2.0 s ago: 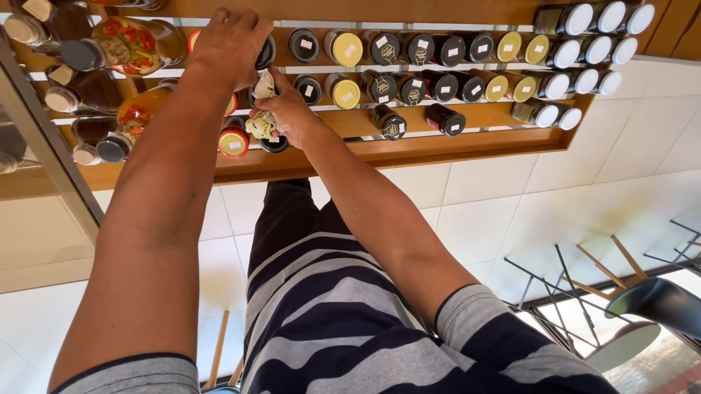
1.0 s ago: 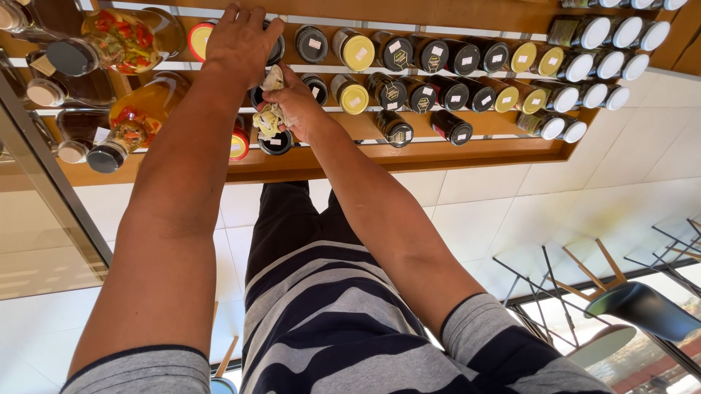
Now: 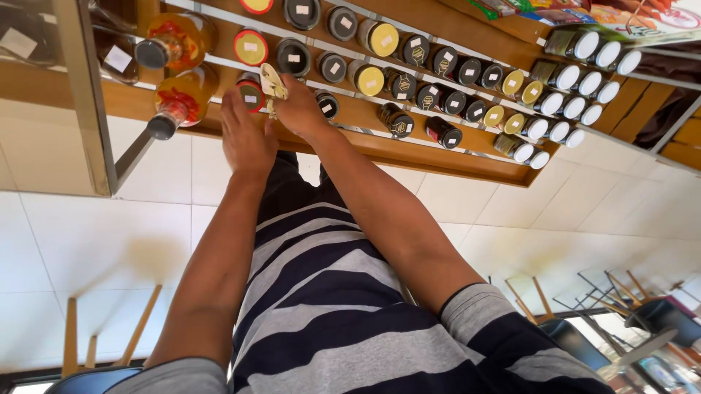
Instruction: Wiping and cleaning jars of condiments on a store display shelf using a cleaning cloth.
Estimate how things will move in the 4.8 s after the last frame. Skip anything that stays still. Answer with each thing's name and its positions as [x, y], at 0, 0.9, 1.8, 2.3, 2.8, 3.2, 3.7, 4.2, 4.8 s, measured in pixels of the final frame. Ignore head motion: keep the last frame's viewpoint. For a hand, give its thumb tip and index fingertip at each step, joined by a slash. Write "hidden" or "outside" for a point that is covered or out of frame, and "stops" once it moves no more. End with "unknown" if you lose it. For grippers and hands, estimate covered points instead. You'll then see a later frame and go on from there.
pale yellow cleaning cloth: [273, 85] [256, 99] [271, 118] [444, 122] [656, 163] outside outside outside outside
jar with red and gold lid: [251, 94] [257, 108] [275, 131] [319, 128] [515, 243] [595, 255] outside outside outside
left hand: [272, 124]/[232, 87] [272, 113]/[244, 82] [290, 132]/[264, 97] [347, 171]/[321, 88] [515, 293]/[543, 183] [576, 247]/[628, 207] outside outside outside
right hand: [276, 99]/[273, 80] [276, 113]/[268, 91] [300, 124]/[291, 101] [513, 135]/[510, 108] outside/[690, 163] [687, 359]/outside outside outside outside

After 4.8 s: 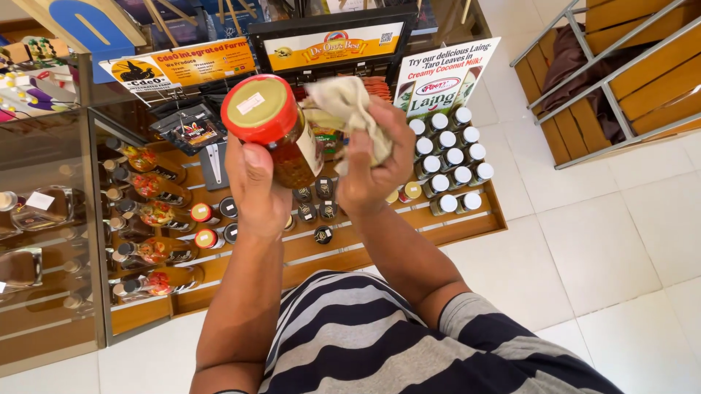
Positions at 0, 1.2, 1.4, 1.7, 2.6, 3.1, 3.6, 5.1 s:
pale yellow cleaning cloth: [348, 115] [314, 139] [217, 160] [249, 150] [239, 176] [205, 223] [196, 235] [233, 307]
jar with red and gold lid: [274, 129] [247, 141] [214, 131] [200, 145] [178, 140] [146, 162] [143, 197] [206, 276]
left hand: [249, 153]/[263, 98] [239, 141]/[246, 111] [210, 138]/[225, 111] [180, 136]/[199, 109] [158, 130]/[168, 108] [141, 157]/[133, 134] [101, 224]/[94, 193] [203, 293]/[202, 266]
right hand: [361, 134]/[374, 111] [314, 137]/[316, 124] [219, 176]/[212, 131] [260, 121]/[227, 114] [250, 139]/[233, 130] [219, 161]/[185, 160] [195, 176]/[160, 190] [217, 295]/[216, 284]

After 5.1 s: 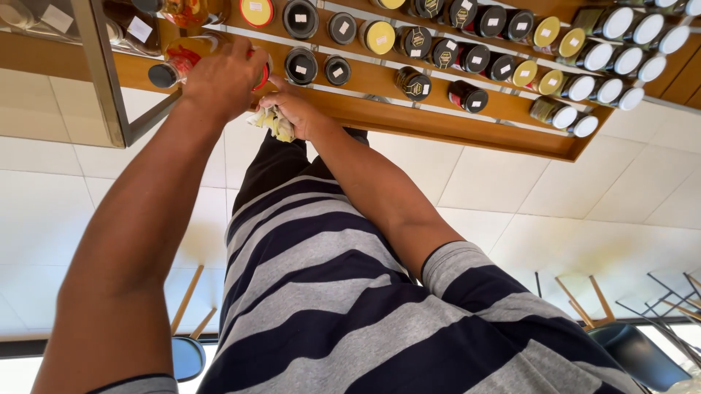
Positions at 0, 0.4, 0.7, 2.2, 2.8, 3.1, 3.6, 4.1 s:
pale yellow cleaning cloth: [276, 124] [269, 121] [267, 122] [279, 123] [278, 129] [279, 128] [278, 130] [288, 134]
jar with red and gold lid: [261, 79] [263, 73] [263, 76] [265, 62] [263, 61] [261, 64] [262, 67] hidden
left hand: [252, 102]/[257, 59] [260, 86]/[261, 63] [255, 91]/[259, 58] [266, 92]/[268, 53] [265, 96]/[265, 47] [259, 93]/[260, 47] [260, 100]/[260, 47] [252, 40]/outside
right hand: [262, 102]/[255, 76] [257, 101]/[258, 78] [259, 99]/[263, 74] [262, 96]/[268, 76] [259, 110]/[272, 76] [265, 117]/[272, 81] [265, 120]/[264, 85] [276, 131]/[267, 109]

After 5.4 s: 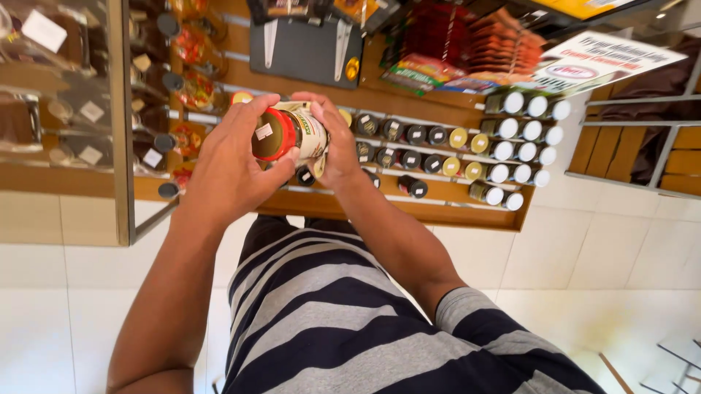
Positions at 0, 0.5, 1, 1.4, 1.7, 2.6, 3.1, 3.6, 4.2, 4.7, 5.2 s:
pale yellow cleaning cloth: [311, 137] [462, 130] [448, 185] [435, 65] [435, 193] [462, 213] [465, 181] [493, 294] [524, 272] [440, 160] [444, 190]
jar with red and gold lid: [287, 134] [364, 139] [451, 175] [487, 157] [445, 150] [420, 236] [437, 247] [420, 248] [477, 269] [416, 198] [342, 153]
left hand: [295, 156]/[274, 97] [394, 165]/[324, 83] [489, 214]/[420, 101] [522, 194]/[475, 108] [480, 189]/[440, 100] [428, 270]/[434, 204] [454, 304]/[431, 203] [434, 345]/[413, 179] [438, 340]/[448, 178] [465, 251]/[416, 153] [375, 204]/[346, 93]
right hand: [316, 105]/[298, 97] [433, 203]/[438, 155] [482, 121]/[445, 102] [517, 123]/[476, 94] [462, 152]/[428, 132] [518, 232]/[500, 205] [495, 247]/[498, 203] [493, 333]/[535, 237] [509, 306]/[533, 229] [461, 160]/[427, 131] [479, 181]/[470, 150]

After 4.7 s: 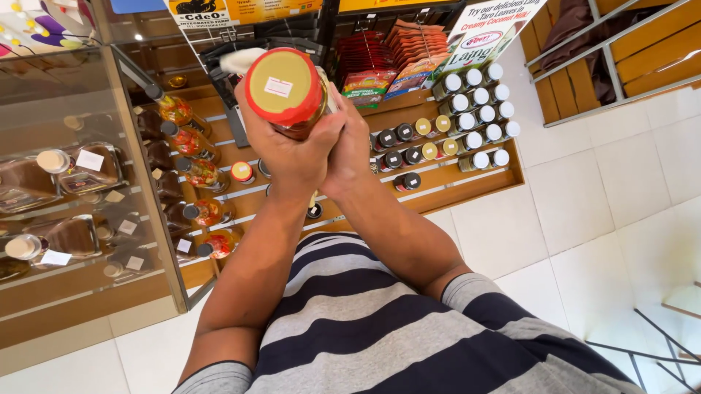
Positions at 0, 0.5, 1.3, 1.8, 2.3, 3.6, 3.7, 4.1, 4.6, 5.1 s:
pale yellow cleaning cloth: [326, 93] [329, 103] [284, 116] [282, 186] [279, 156] [281, 234] stops
jar with red and gold lid: [286, 93] [241, 90] [241, 120] [229, 114] [233, 133] [262, 197] [263, 198] [265, 202] [268, 205] [261, 200]
left hand: [332, 113]/[277, 72] [268, 107]/[237, 66] [275, 131]/[235, 98] [245, 122]/[211, 76] [241, 149]/[218, 127] [262, 212]/[252, 187] [263, 215]/[254, 190] [264, 215]/[256, 195] stops
right hand: [337, 86]/[308, 79] [340, 85]/[330, 73] [304, 63]/[296, 76] [275, 116]/[239, 143] [269, 119]/[256, 130] [265, 217]/[268, 202] stops

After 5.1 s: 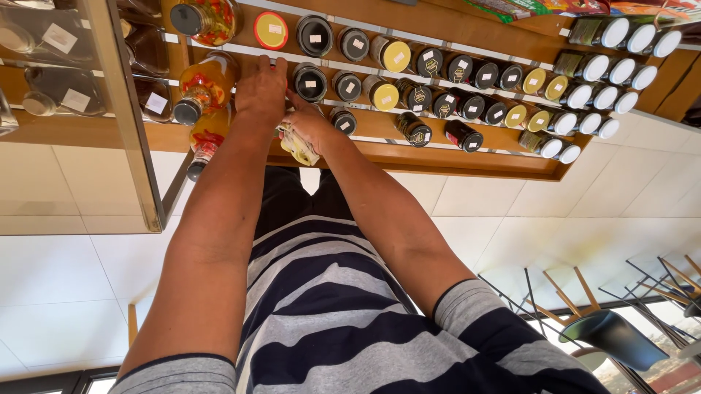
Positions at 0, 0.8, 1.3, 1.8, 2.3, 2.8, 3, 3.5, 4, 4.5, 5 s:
pale yellow cleaning cloth: [297, 146] [301, 145] [309, 139] [303, 130] [299, 93] [405, 34] [481, 54] [509, 230] [648, 263] [487, 273] [470, 232]
jar with red and gold lid: [272, 72] [269, 75] hidden hidden hidden hidden hidden hidden [350, 306] stops
jar with red and gold lid: [271, 30] [271, 30] [258, 23] [257, 19] [262, 27] [364, 52] [451, 137] [590, 281] [559, 250] [616, 350] [575, 276]
left hand: [277, 108]/[275, 68] [280, 102]/[272, 70] [272, 42]/outside [268, 32]/outside [276, 44]/[271, 7] [396, 81]/[378, 26] [483, 182]/[493, 93] [585, 323]/[685, 255] [644, 290]/[661, 192] outside [610, 305]/[672, 272]
right hand: [277, 119]/[281, 89] [283, 119]/[283, 91] [287, 105]/[288, 87] [283, 97]/[280, 80] [303, 63]/[299, 55] [397, 66]/[413, 27] [520, 40]/outside [650, 159]/[596, 142] [616, 291]/[637, 244] [640, 188]/[607, 175] [599, 159]/[578, 131]

